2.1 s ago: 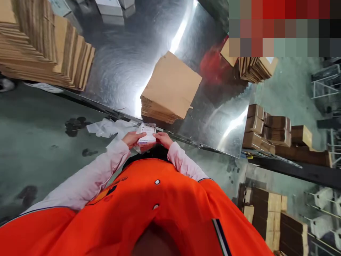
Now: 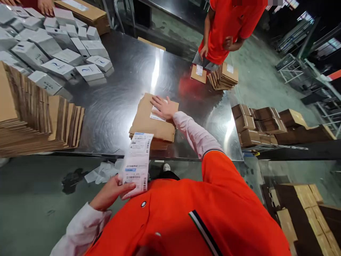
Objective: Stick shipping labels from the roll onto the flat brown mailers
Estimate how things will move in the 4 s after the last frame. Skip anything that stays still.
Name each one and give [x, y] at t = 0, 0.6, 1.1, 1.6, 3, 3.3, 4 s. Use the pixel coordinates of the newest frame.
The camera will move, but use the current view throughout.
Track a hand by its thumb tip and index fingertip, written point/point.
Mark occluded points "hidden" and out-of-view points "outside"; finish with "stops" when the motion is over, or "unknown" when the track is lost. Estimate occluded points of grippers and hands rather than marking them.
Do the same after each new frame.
strip of shipping labels: [136, 165] [141, 147] [139, 135] [168, 157] [152, 149] [137, 145] [140, 115]
flat brown mailer: [155, 118] [155, 118] [172, 124] [195, 132] stops
flat brown mailer: hidden hidden hidden [156, 121] [156, 121] [156, 121] [194, 118]
left hand: [137, 184]/[137, 179] [141, 135]/[140, 136] [151, 133]/[152, 131] [169, 151]/[164, 154] [156, 158]/[155, 156] [141, 155]/[139, 156] [147, 121]/[142, 114]
right hand: [152, 110]/[151, 100] [160, 120]/[159, 109] [198, 128]/[201, 118] [171, 157]/[169, 139] [161, 104]/[164, 95] [149, 119]/[152, 106] [206, 126]/[208, 122]

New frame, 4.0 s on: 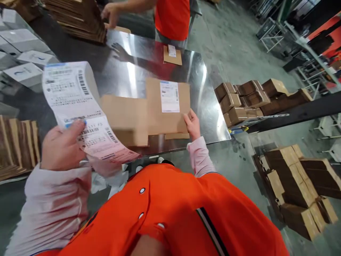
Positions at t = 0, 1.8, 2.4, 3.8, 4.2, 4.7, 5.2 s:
strip of shipping labels: [83, 117] [83, 152] [94, 111] [128, 137] [124, 153] [114, 137] hidden
flat brown mailer: [168, 107] [177, 121] [177, 121] hidden hidden hidden hidden
flat brown mailer: [125, 119] [125, 119] [141, 110] [170, 124] stops
flat brown mailer: hidden hidden hidden [114, 124] [114, 124] [126, 125] [173, 110]
left hand: [91, 124]/[89, 115] [92, 162]/[96, 164] [99, 115]/[103, 119] [130, 140]/[131, 137] [126, 163]/[128, 161] [101, 122]/[105, 124] unknown
right hand: [180, 114]/[184, 108] [113, 134]/[111, 115] [158, 119]/[165, 110] [128, 98]/[131, 99] [125, 101]/[126, 90] [135, 132]/[134, 125] [183, 115]/[187, 109]

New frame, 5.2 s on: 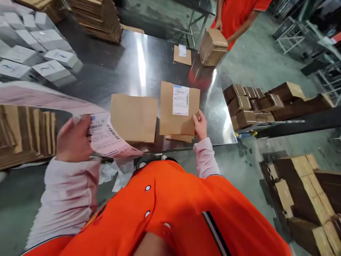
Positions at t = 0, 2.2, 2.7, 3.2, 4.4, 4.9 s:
strip of shipping labels: hidden [114, 113] [136, 131] [132, 141] hidden [116, 122]
flat brown mailer: [180, 110] [184, 125] hidden hidden hidden hidden
flat brown mailer: [134, 117] [143, 116] [184, 123] stops
flat brown mailer: hidden hidden [124, 119] [124, 119] [124, 119] [141, 121]
right hand: [189, 116]/[194, 110] [154, 122]/[162, 115] [146, 133]/[149, 123] [131, 129]/[131, 129] [132, 143]/[126, 132] [150, 120]/[156, 111]

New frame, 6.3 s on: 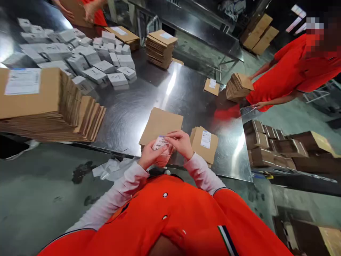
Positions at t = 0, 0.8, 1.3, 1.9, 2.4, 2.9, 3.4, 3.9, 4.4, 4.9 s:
strip of shipping labels: [162, 150] [154, 162] [151, 146] [148, 128] [162, 149] [161, 139] [148, 153] [156, 127] [167, 136] [159, 149]
flat brown mailer: [161, 128] [161, 128] [172, 143] [207, 142] [206, 141] [206, 141] [206, 141] [206, 141] hidden hidden
flat brown mailer: hidden hidden hidden [162, 131] [162, 131] [162, 131] [162, 131] [166, 135] [206, 143] [206, 143]
left hand: [167, 146]/[163, 147] [155, 171]/[153, 171] unknown
right hand: [165, 137]/[165, 136] [161, 120]/[161, 111] [168, 141]/[175, 130] [207, 136]/[215, 132] [164, 143]/[164, 137] [168, 117]/[170, 117] [158, 125]/[162, 114] [174, 142]/[181, 136] [183, 145]/[185, 139] [162, 141]/[160, 140]

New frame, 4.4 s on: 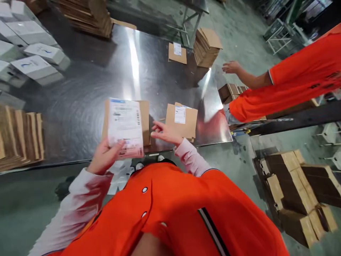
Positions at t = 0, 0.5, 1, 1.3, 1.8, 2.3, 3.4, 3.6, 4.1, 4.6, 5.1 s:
strip of shipping labels: [126, 128] [124, 145] [125, 133] [127, 138] [95, 133] [98, 111] [125, 136] [126, 134] [97, 143] [109, 121] [133, 141]
flat brown mailer: [131, 122] [131, 122] [131, 122] [131, 122] [131, 122] [155, 114] [178, 119] [178, 119] [178, 119] [178, 119] hidden
flat brown mailer: hidden hidden hidden hidden hidden [120, 121] [120, 121] [120, 121] [120, 121] [154, 121] [178, 121]
left hand: [128, 141]/[126, 137] [118, 138]/[121, 143] [130, 150]/[130, 145] [129, 159]/[130, 156] [97, 137]/[100, 141] [106, 128]/[107, 128] [129, 144]/[131, 141] [127, 148]/[132, 146] [105, 151]/[105, 157] [109, 127]/[112, 127] [127, 144]/[124, 140]
right hand: [153, 132]/[154, 125] [123, 136]/[122, 134] [127, 105]/[131, 104] [129, 104]/[132, 97] [127, 136]/[123, 127] [172, 119]/[176, 112] [125, 110]/[128, 109] [128, 103]/[131, 104] [115, 133]/[113, 123] unknown

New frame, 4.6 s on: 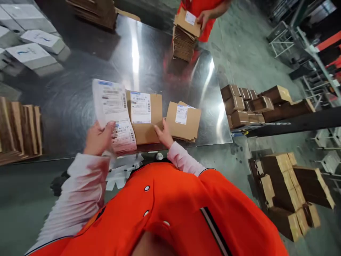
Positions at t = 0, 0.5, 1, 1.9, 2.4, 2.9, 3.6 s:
strip of shipping labels: [115, 117] [139, 139] [131, 145] [131, 153] [115, 120] [113, 126] [130, 136]
flat brown mailer: [159, 119] [183, 120] [183, 120] [183, 120] [183, 120] hidden hidden
flat brown mailer: hidden [127, 119] [127, 119] [127, 119] [136, 121] [181, 121] [189, 121]
left hand: [115, 123]/[117, 123] [135, 143]/[131, 138] [124, 133]/[123, 139] [133, 162]/[133, 162] [111, 124]/[111, 124] [123, 131]/[117, 126] [125, 131]/[122, 140]

